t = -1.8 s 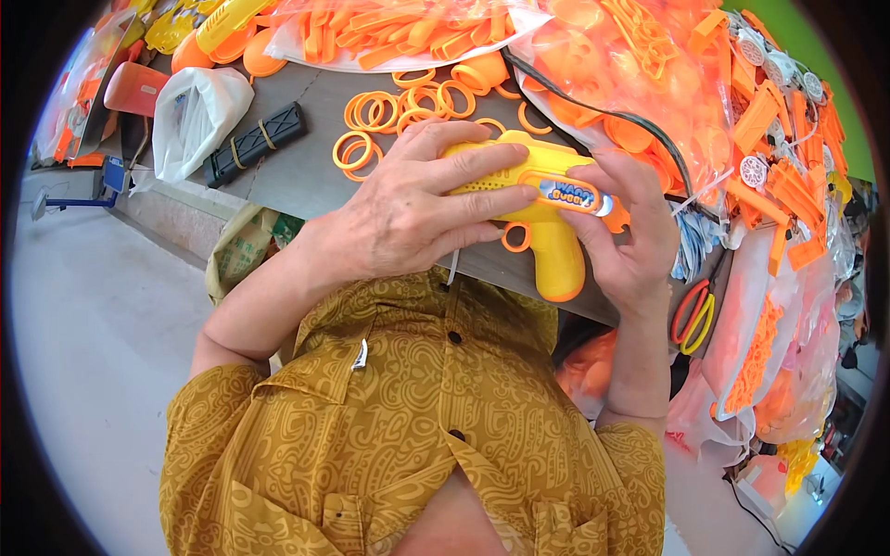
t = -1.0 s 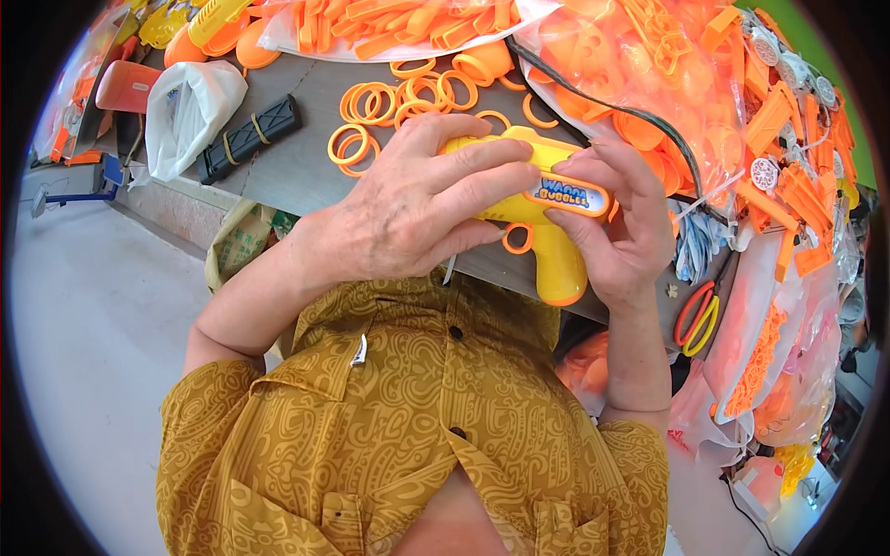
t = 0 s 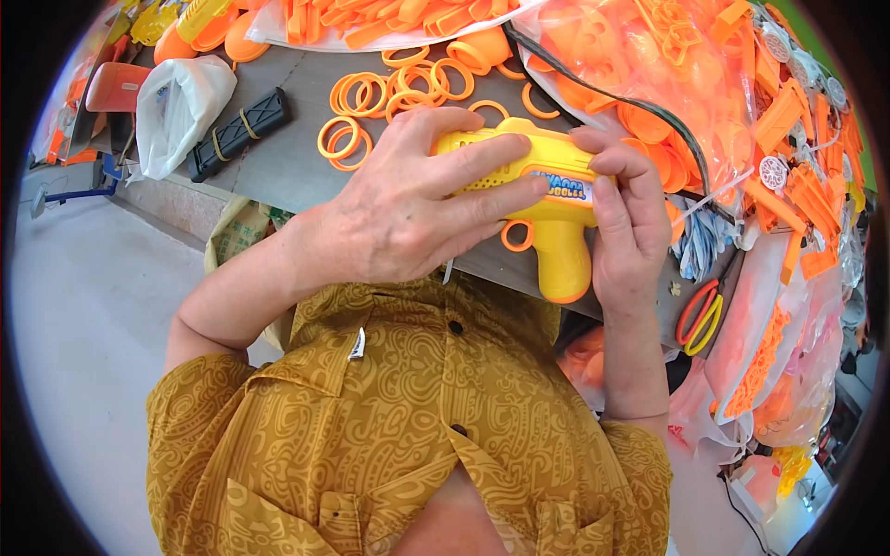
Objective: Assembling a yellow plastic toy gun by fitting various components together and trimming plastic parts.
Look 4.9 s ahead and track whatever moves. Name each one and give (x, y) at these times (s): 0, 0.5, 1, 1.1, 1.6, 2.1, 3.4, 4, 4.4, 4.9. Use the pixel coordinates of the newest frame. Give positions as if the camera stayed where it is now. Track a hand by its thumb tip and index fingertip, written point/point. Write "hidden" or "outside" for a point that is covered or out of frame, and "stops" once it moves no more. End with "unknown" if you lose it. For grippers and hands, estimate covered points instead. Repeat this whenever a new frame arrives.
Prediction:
assembled yellow toy gun: (540, 181) (538, 188) (551, 194) (562, 219) (284, 252) (288, 255) hidden hidden hidden hidden
yellow gun half shell: hidden hidden hidden hidden hidden hidden hidden hidden (520, 190) (544, 142)
left hand: (479, 222)/(538, 189) (469, 227)/(529, 196) (487, 230)/(510, 128) (477, 272)/(503, 160) (279, 292)/(269, 227) (271, 261)/(249, 257) outside unknown
right hand: (600, 183)/(597, 161) (592, 183)/(584, 163) (608, 214)/(617, 128) (606, 248)/(627, 146) (340, 283)/(304, 226) (392, 277)/(363, 232) (510, 258)/(511, 252) (510, 256)/(519, 249) (536, 273)/(578, 245) (587, 223)/(603, 191)

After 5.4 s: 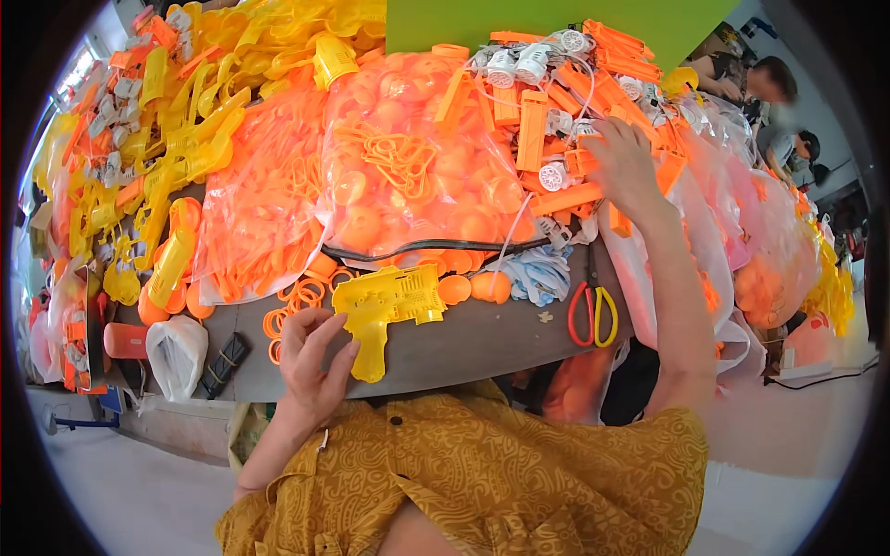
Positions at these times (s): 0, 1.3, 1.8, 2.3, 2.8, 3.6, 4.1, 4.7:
white bubble motor with tube: hidden (295, 146) (316, 160) (341, 167) (341, 183) (387, 257) stops
orange battery holder: hidden (448, 116) hidden hidden hidden (380, 184) stops
left hand: (352, 346)/(339, 317) (293, 156)/(323, 142) (307, 158)/(328, 162) (346, 179)/(355, 176) (347, 201)/(354, 186) (396, 282)/(384, 272) (395, 276)/(387, 262) (400, 280)/(385, 273)
right hand: (602, 166)/(590, 138) (460, 166)/(457, 83) (413, 105)/(406, 73) (384, 211)/(389, 223) (407, 225)/(397, 224) (422, 294)/(428, 301) (414, 299)/(422, 305) (411, 304)/(419, 308)

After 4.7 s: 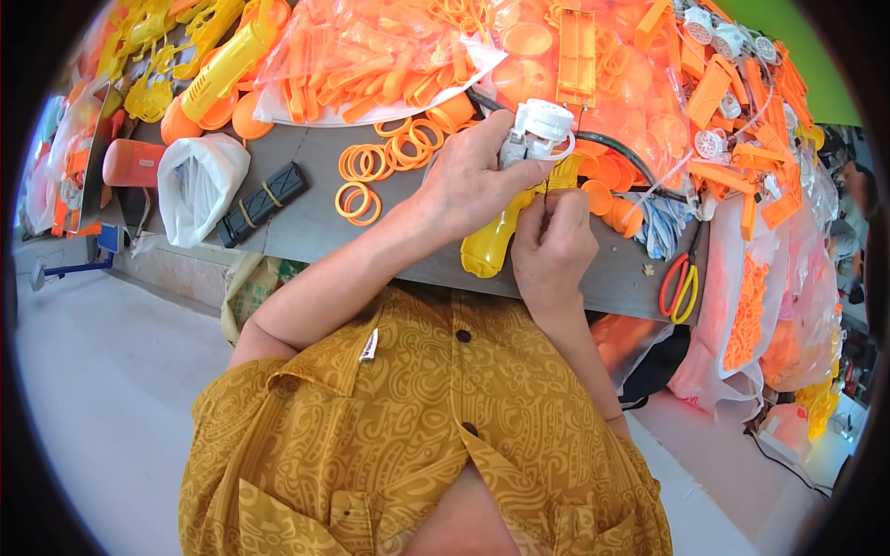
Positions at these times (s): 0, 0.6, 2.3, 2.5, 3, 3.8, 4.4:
yellow gun half shell: (505, 218) (505, 218) (505, 218) (505, 218) (505, 218) (505, 218) (491, 185)
white bubble motor with tube: (538, 135) (540, 134) (575, 166) (578, 170) (578, 178) (563, 173) (548, 172)
orange battery holder: (576, 56) (576, 56) (576, 56) (576, 56) (537, 92) (463, 167) hidden
left hand: (545, 167)/(520, 151) (545, 167)/(527, 149) (555, 316)/(593, 275) (527, 133)/(579, 110) (560, 109)/(588, 110) (469, 204)/(490, 139) (469, 210)/(474, 184)
right hand: (537, 197)/(548, 207) (537, 194)/(549, 190) (612, 171)/(614, 143) (615, 177)/(614, 146) (617, 188)/(613, 155) (605, 180)/(596, 151) (582, 175)/(577, 155)

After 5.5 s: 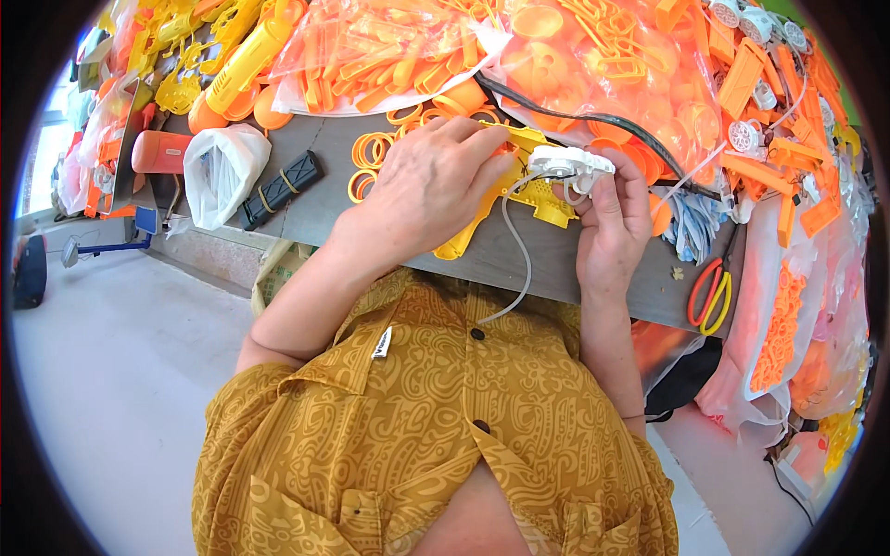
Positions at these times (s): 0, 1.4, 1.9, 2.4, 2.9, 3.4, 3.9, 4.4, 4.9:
yellow gun half shell: (515, 178) (515, 178) (515, 178) (515, 178) (515, 178) (536, 226) (535, 176) (513, 161) (506, 158)
white bubble motor with tube: (570, 167) (553, 165) (557, 176) (558, 172) (561, 194) (537, 183) (516, 138) (512, 111) (517, 109)
orange battery holder: (489, 178) (482, 181) hidden hidden hidden (473, 179) (451, 225) (445, 217) (444, 218)
left hand: (503, 163)/(493, 138) (514, 181)/(509, 157) (513, 190)/(513, 179) (519, 198)/(521, 185) (516, 192)/(562, 167) (499, 177)/(522, 134) (494, 174)/(510, 101) (485, 150)/(494, 91) (487, 150)/(496, 95)
right hand: (607, 175)/(603, 151) (592, 176)/(587, 154) (560, 170)/(560, 145) (554, 169)/(563, 141) (548, 210)/(573, 145) (538, 251)/(566, 165) (517, 212)/(563, 102) (524, 183)/(561, 81) (519, 174)/(555, 75)

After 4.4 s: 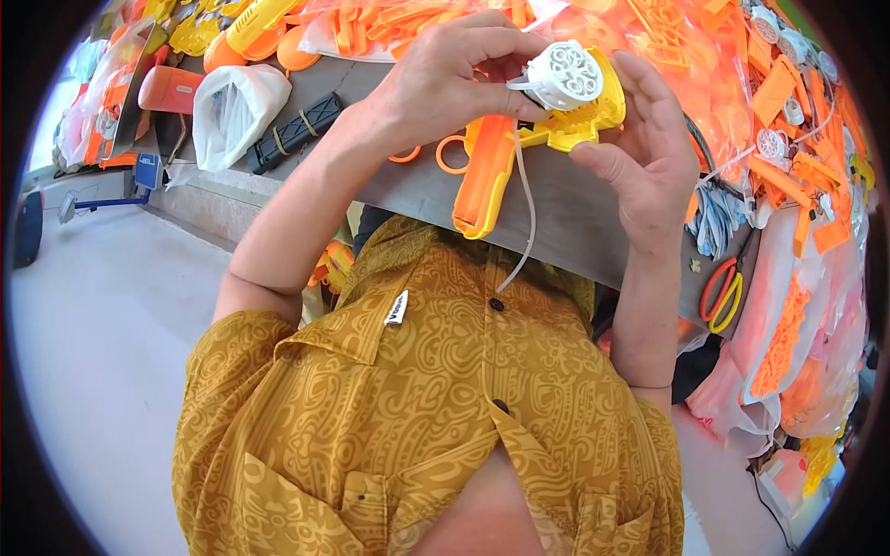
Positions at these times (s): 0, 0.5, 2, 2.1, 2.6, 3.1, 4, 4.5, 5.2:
yellow gun half shell: (563, 122) (560, 117) (566, 146) (528, 111) stops
white bubble motor with tube: (560, 76) (566, 76) (586, 114) (586, 109) (589, 120) stops
orange battery holder: (485, 170) (485, 170) (487, 170) (510, 133) stops
red and yellow scissors: (725, 286) (725, 286) (725, 286) (725, 286) (726, 278) (730, 313) (549, 312) (549, 307) (705, 312)
left hand: (528, 111)/(544, 55) (531, 110)/(546, 58) (567, 120)/(578, 79) (564, 118)/(572, 79) (569, 169)/(564, 124) (534, 259)/(554, 252) (531, 267)/(549, 259) (532, 264)/(549, 259) (234, 99)/(230, 90)
right hand: (571, 146)/(616, 54) (568, 136)/(612, 48) (539, 292)/(541, 277) (553, 330)/(566, 313) (721, 296)/(737, 288) (730, 319)/(742, 305) (526, 329)/(542, 286) (522, 323)/(543, 288) (711, 291)/(718, 275)

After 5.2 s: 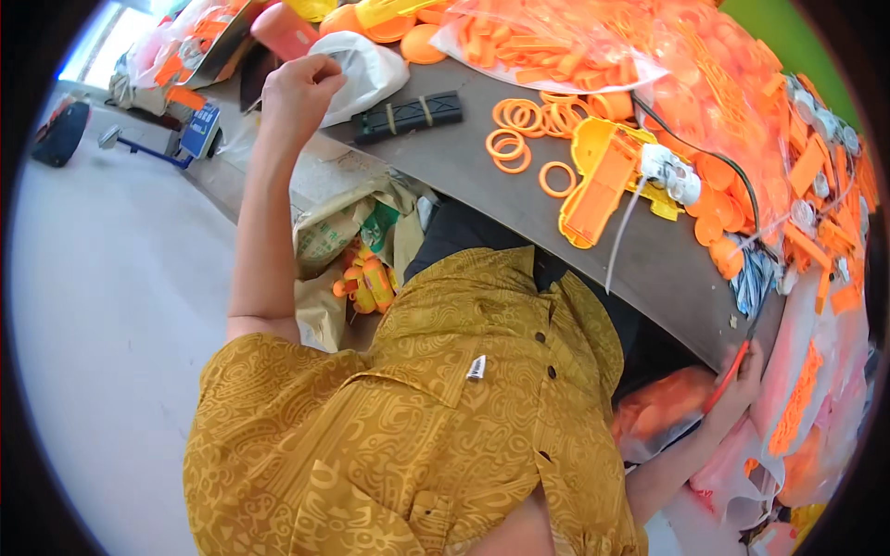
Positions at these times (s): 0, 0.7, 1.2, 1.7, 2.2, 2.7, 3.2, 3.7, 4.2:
red and yellow scissors: (733, 364) (749, 335) stops
translucent round plastic cap: hidden hidden hidden (694, 255) (679, 240) (679, 237) (672, 242) (638, 274) (651, 213)
left hand: (336, 79)/(333, 70) (565, 261)/(586, 259) (643, 274)/(653, 268) (659, 244)/(658, 238) (654, 236)/(652, 227) (655, 232)/(656, 226) (661, 240)/(671, 218) (634, 283)/(658, 250) (633, 220)/(667, 200)
right hand: (737, 346)/(743, 333) (788, 348)/(795, 342) (818, 337)/(821, 340) (715, 271)/(705, 227) (699, 254)/(683, 213) (682, 252)/(688, 215) (665, 257)/(689, 226) (649, 273)/(652, 267) (719, 250)/(703, 237)

